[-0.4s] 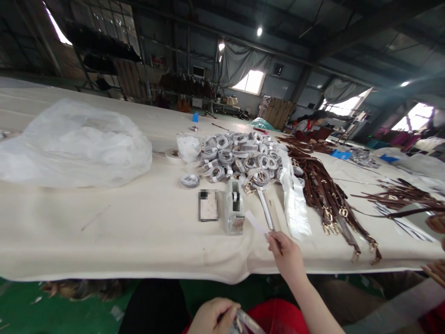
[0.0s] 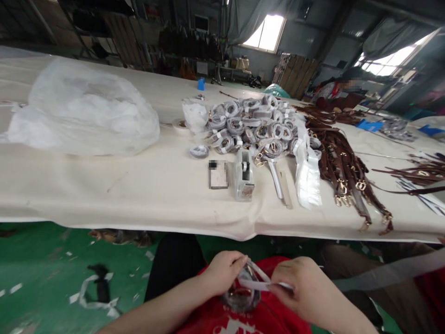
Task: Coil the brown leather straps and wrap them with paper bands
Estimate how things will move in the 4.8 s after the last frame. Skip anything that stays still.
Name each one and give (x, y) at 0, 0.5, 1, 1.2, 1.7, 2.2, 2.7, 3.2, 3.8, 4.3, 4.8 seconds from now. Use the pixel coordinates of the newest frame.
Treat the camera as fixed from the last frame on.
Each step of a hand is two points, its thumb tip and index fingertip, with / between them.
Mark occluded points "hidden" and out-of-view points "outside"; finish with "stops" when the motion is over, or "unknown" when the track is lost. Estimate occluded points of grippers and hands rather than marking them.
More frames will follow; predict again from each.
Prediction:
coiled strap in plastic sleeve: (243, 289) (236, 297) (246, 295) (245, 297) (244, 290) (256, 285) (250, 290) (251, 289) (243, 283) (240, 284) (249, 288)
white paper band: (259, 286) (255, 278) (252, 272) (252, 265) (248, 260) (255, 266) (254, 262) (253, 266) (250, 286) (246, 270) (252, 266)
left hand: (249, 256)/(251, 270) (247, 261)/(253, 273) (251, 266)/(246, 285) (251, 268)/(243, 285) (247, 263)/(241, 282) (249, 270)/(246, 285) (251, 267)/(250, 274) (249, 273)/(248, 259) (244, 290)/(250, 279) (247, 274)/(247, 278) (253, 278)/(250, 287)
right hand: (273, 285)/(278, 296) (246, 280)/(241, 276) (255, 262)/(261, 273) (256, 255)/(259, 266) (247, 294)/(246, 280) (250, 258)/(250, 268) (254, 262)/(253, 274) (251, 266)/(253, 276) (253, 285)/(247, 289) (250, 262)/(243, 265) (251, 263)/(254, 270)

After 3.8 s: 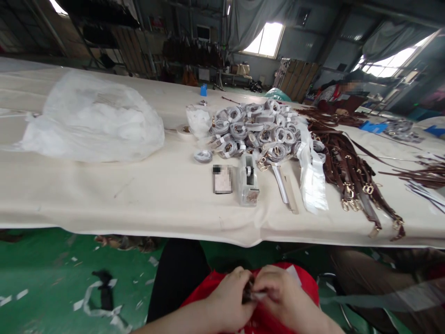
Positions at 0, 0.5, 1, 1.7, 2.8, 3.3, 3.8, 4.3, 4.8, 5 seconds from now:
coiled strap in plastic sleeve: (250, 293) (247, 294) (256, 298) (258, 311) (244, 272) (243, 269) (243, 265) (236, 250) stops
white paper band: (258, 296) (253, 279) (259, 276) (261, 283) (243, 275) (241, 271) (239, 268) (235, 248) (233, 242) (233, 242)
piece of clear tape: hidden hidden hidden hidden hidden (250, 187) (255, 202) (245, 250) (238, 250) (238, 251)
left hand: (250, 301)/(256, 289) (253, 283)/(254, 287) (260, 288)/(257, 297) (262, 304)/(261, 308) (248, 267)/(248, 260) unknown
right hand: (260, 295)/(254, 300) (257, 271)/(249, 274) (257, 272)/(261, 280) (263, 286)/(265, 287) unknown

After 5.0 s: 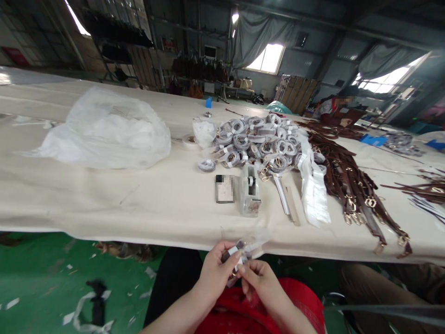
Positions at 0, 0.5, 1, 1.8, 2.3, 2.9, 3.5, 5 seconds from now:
coiled strap in plastic sleeve: (236, 261) (239, 257) (245, 279) (247, 299) (246, 308) (253, 314) (254, 312) (246, 294)
white paper band: (234, 253) (237, 257) (245, 271) (247, 278) (252, 287) (257, 299) (257, 299) (249, 283)
left hand: (241, 252)/(238, 252) (240, 264)/(240, 253) (247, 285)/(251, 268) (243, 289)/(249, 285) (254, 297)/(252, 294) (252, 305)/(255, 315) (255, 306)/(254, 308) (250, 295)/(254, 279)
right hand: (239, 264)/(240, 281) (237, 274)/(237, 288) (260, 288)/(246, 250) (254, 287)/(246, 270) (255, 283)/(251, 286) (261, 291)/(259, 298) (259, 289)/(257, 296) (262, 300)/(250, 259)

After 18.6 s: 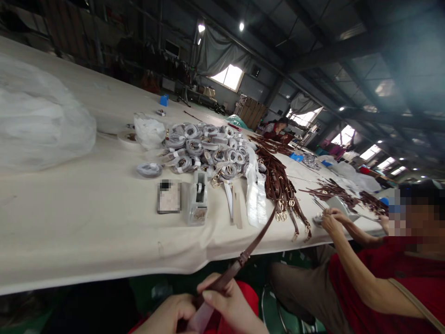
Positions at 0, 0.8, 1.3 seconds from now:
long translucent plastic sleeve: (201, 317) (179, 308) (186, 311)
brown leather strap with gold clasps: (243, 258) (266, 269) (261, 265)
right hand: (211, 288)/(206, 286) (246, 276)/(236, 276) (246, 271)/(238, 271)

